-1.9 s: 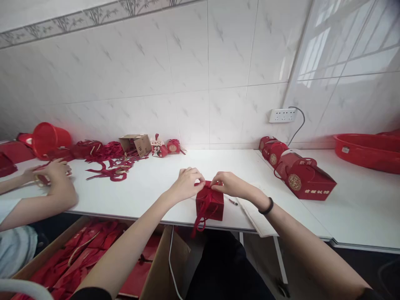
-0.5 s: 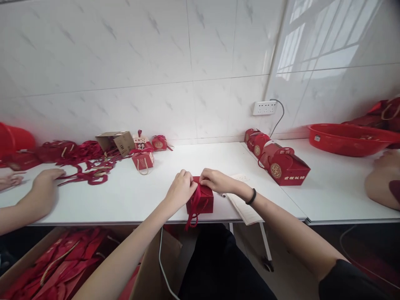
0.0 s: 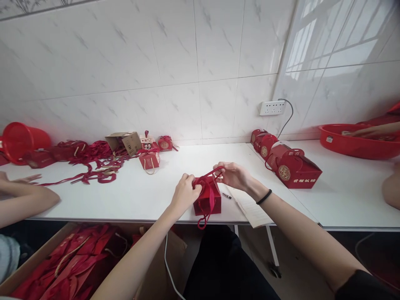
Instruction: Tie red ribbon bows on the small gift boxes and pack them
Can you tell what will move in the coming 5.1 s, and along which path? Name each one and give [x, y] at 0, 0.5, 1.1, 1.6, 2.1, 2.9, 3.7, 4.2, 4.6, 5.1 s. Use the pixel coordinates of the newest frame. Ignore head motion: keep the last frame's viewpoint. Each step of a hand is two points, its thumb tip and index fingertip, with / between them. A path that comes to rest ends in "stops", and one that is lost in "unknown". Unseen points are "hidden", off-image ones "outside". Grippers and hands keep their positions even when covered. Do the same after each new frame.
red satin ribbon: [206, 182] [208, 180] [208, 180] [206, 175] [205, 154] [203, 143] [204, 149] [203, 149] [206, 149] [207, 174]
left hand: [196, 185]/[195, 187] [183, 176]/[185, 179] [175, 172]/[173, 183] [182, 134]/[181, 139] [199, 143]/[198, 140] [204, 136]/[201, 143] [207, 137]/[206, 143] [201, 138]/[203, 143] [192, 141]/[195, 141] [170, 173]/[167, 174]
right hand: [222, 168]/[222, 171] [253, 153]/[249, 162] [266, 150]/[261, 155] [225, 142]/[224, 142] [207, 138]/[211, 144] [207, 129]/[211, 137] [204, 155]/[205, 152] [209, 147]/[200, 146] [218, 145]/[219, 150] [246, 167]/[253, 174]

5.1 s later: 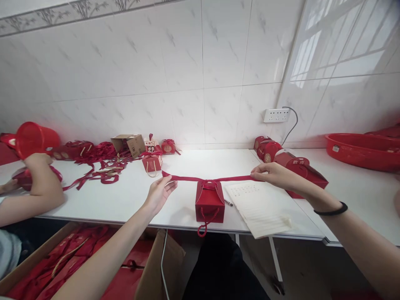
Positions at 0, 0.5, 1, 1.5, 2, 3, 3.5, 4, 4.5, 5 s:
red satin ribbon: [209, 180] [212, 191] [212, 191] [213, 192] [213, 193] [212, 188] stops
left hand: [172, 177]/[170, 178] [169, 195]/[165, 191] [199, 187]/[194, 198] [198, 193]/[189, 198] [197, 195]/[188, 201] [202, 183]/[196, 190] [210, 185]/[205, 186] [203, 189]/[206, 188] [203, 187]/[208, 190] [210, 181]/[208, 185]
right hand: [249, 174]/[256, 182] [256, 195]/[264, 197] [221, 190]/[229, 198] [227, 193]/[234, 198] [232, 196]/[239, 200] [221, 186]/[221, 191] [212, 183]/[209, 185] [212, 187]/[206, 188] [213, 187]/[211, 182] [212, 187]/[209, 186]

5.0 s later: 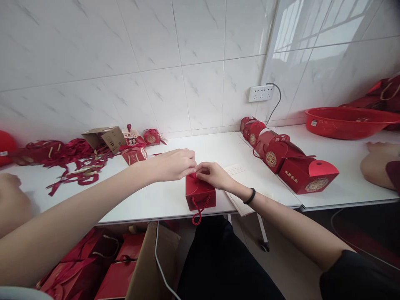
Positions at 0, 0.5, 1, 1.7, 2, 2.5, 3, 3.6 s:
left hand: [193, 171]/[192, 175] [193, 164]/[196, 167] [196, 179]/[198, 181] [196, 175]/[199, 182] [193, 174]/[200, 178] [192, 176]/[198, 181] [190, 182]/[191, 183] [191, 179]/[189, 185]
right hand: [198, 176]/[194, 175] [197, 177]/[200, 172] [198, 175]/[201, 173] [203, 173]/[201, 175] [202, 183]/[200, 183] [206, 177]/[203, 181] [214, 177]/[210, 177] [203, 178]/[210, 185]

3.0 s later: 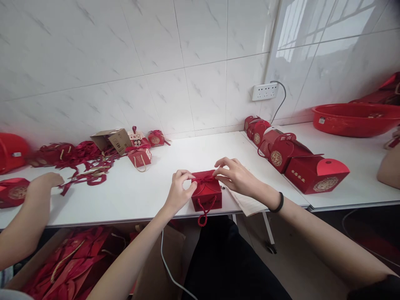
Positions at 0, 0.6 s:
right hand: [218, 176]/[214, 176] [207, 177]/[214, 184]

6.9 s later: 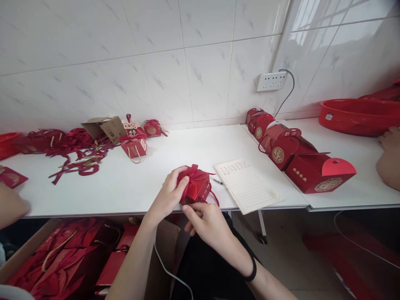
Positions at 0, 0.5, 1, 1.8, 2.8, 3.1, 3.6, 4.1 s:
small red gift box: [196, 187] [197, 188] [199, 193] stops
red satin ribbon: [191, 180] [193, 183] [197, 188] [197, 187] [196, 185] [196, 186] [190, 190] [197, 186]
left hand: [186, 176]/[188, 168] [187, 177]/[192, 172] [196, 184]/[195, 186] [197, 185]/[196, 188] [182, 182]/[180, 193] [181, 185]/[179, 196] [185, 182]/[182, 193] [184, 181]/[184, 190]
right hand: [182, 206]/[183, 222] [187, 201]/[188, 217] [196, 212]/[196, 228] [217, 180]/[220, 192] [202, 173]/[210, 182] [207, 176]/[214, 185] [188, 209]/[184, 193] [199, 229]/[192, 232]

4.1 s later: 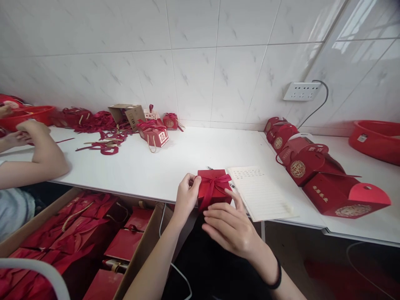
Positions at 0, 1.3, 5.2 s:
small red gift box: [214, 189] [227, 189] outside
red satin ribbon: [212, 182] [232, 196] outside
left hand: [199, 176]/[197, 185] [217, 201]/[231, 204] outside
right hand: [212, 224]/[206, 225] [221, 210]/[252, 170] unknown

